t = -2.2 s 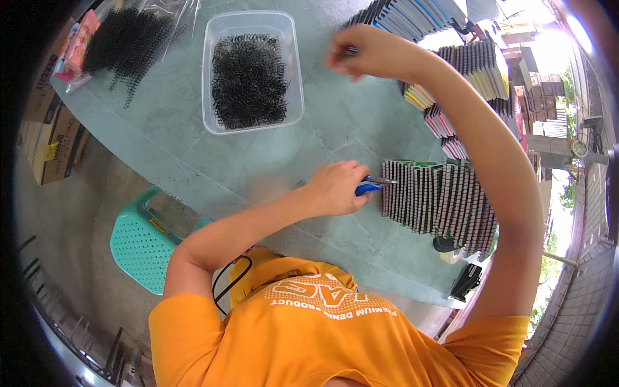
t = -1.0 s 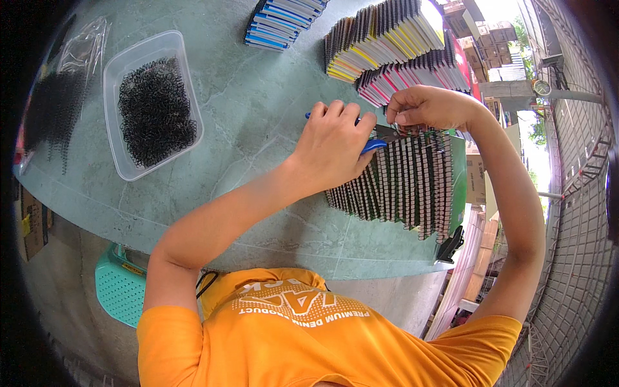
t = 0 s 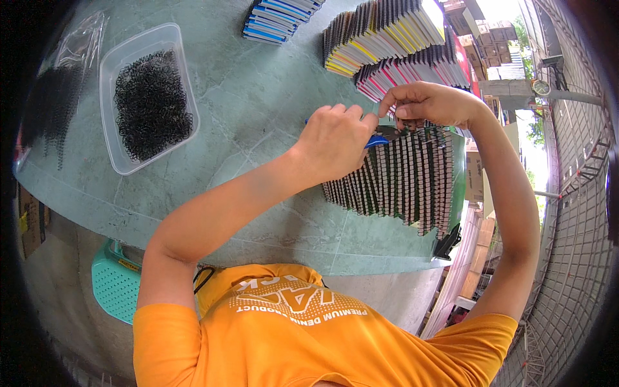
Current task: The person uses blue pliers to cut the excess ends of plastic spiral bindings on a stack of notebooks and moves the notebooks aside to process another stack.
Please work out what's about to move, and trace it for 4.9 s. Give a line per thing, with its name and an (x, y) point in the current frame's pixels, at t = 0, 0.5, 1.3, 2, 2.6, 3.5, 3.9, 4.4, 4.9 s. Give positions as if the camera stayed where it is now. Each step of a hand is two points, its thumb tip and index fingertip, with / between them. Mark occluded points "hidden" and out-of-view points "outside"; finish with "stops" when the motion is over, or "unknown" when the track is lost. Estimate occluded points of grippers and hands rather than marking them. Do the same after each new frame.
blue-handled pliers: (378, 136) (384, 146) (389, 149) (398, 144) (397, 139) (405, 137) (403, 139) (395, 141) (405, 146)
bunch of black spiral offcuts: (401, 105) (414, 109) (416, 113) (417, 112) (431, 94) (436, 107) (431, 104) (432, 96) (433, 112)
left hand: (359, 147)/(364, 126) (366, 158)/(369, 137) (368, 160)/(373, 138) (374, 150)/(381, 132) (382, 149)/(383, 127) (383, 146)/(391, 125) (377, 148)/(385, 128) (377, 150)/(387, 127) (382, 157)/(389, 136)
right hand: (396, 113)/(388, 121) (408, 132)/(407, 133) (414, 139)/(407, 132) (412, 134)/(403, 128) (430, 109)/(419, 100) (426, 133)/(422, 124) (424, 131)/(418, 120) (419, 115)/(412, 110) (427, 144)/(419, 129)

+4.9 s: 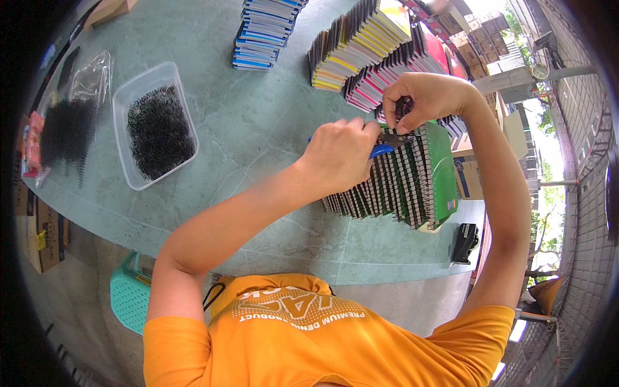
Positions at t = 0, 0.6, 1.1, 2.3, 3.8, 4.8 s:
blue-handled pliers: (384, 144) (385, 127) (385, 130) (378, 133) (156, 86) (303, 245)
bunch of black spiral offcuts: (403, 105) (396, 95) (396, 96) (388, 91) hidden hidden
left hand: (363, 158)/(366, 137) (369, 139)/(367, 117) (373, 141)/(366, 124) (374, 144)/(371, 128) (163, 105)/(159, 103) (326, 235)/(324, 225)
right hand: (403, 137)/(394, 125) (389, 120)/(382, 113) (385, 116)/(380, 109) (377, 109)/(368, 103) (168, 78)/(174, 79) (142, 205)/(124, 194)

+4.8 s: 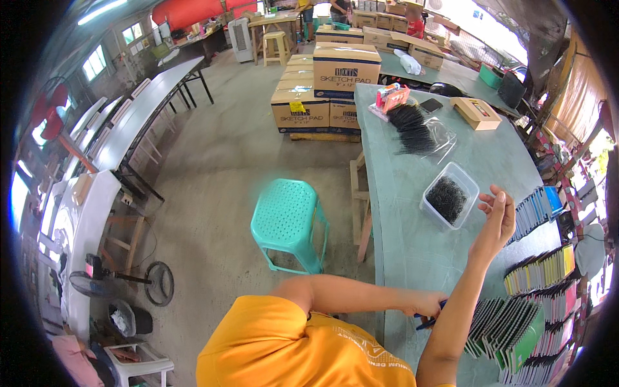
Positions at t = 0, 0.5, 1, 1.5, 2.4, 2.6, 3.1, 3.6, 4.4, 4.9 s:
blue-handled pliers: (430, 317) (405, 351) (380, 352) (365, 309) (468, 292) (464, 296) (469, 287) (499, 283) (518, 282) (466, 306)
left hand: (448, 325)/(450, 323) (426, 363)/(432, 359) (400, 360)/(407, 359) (389, 309)/(376, 314) (476, 298)/(467, 303) (470, 297)/(460, 296) (478, 292)/(469, 292) (505, 287)/(501, 280) (520, 287)/(515, 276) (465, 311)/(465, 302)
right hand: (503, 192)/(492, 186) (521, 235)/(503, 221) (522, 236)/(520, 214) (495, 244)/(489, 230) (499, 369)/(498, 357) (483, 346)/(482, 336) (499, 349)/(496, 333) (533, 323)/(540, 312) (532, 329)/(544, 315) (486, 343)/(482, 331)

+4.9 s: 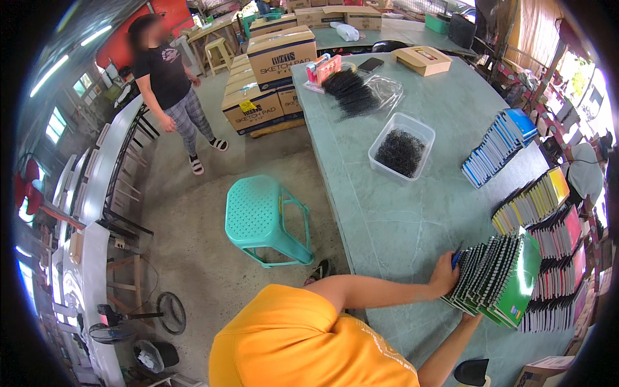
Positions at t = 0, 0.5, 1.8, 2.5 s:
blue-handled pliers: (456, 258) (437, 269) (427, 261) (432, 268)
left hand: (455, 263)/(453, 254) (447, 258)/(444, 264) (434, 252)/(432, 263) (439, 259)/(434, 268)
right hand: (491, 292)/(485, 280) (479, 309)/(473, 301) (461, 222)/(461, 220) (440, 338)/(433, 342)

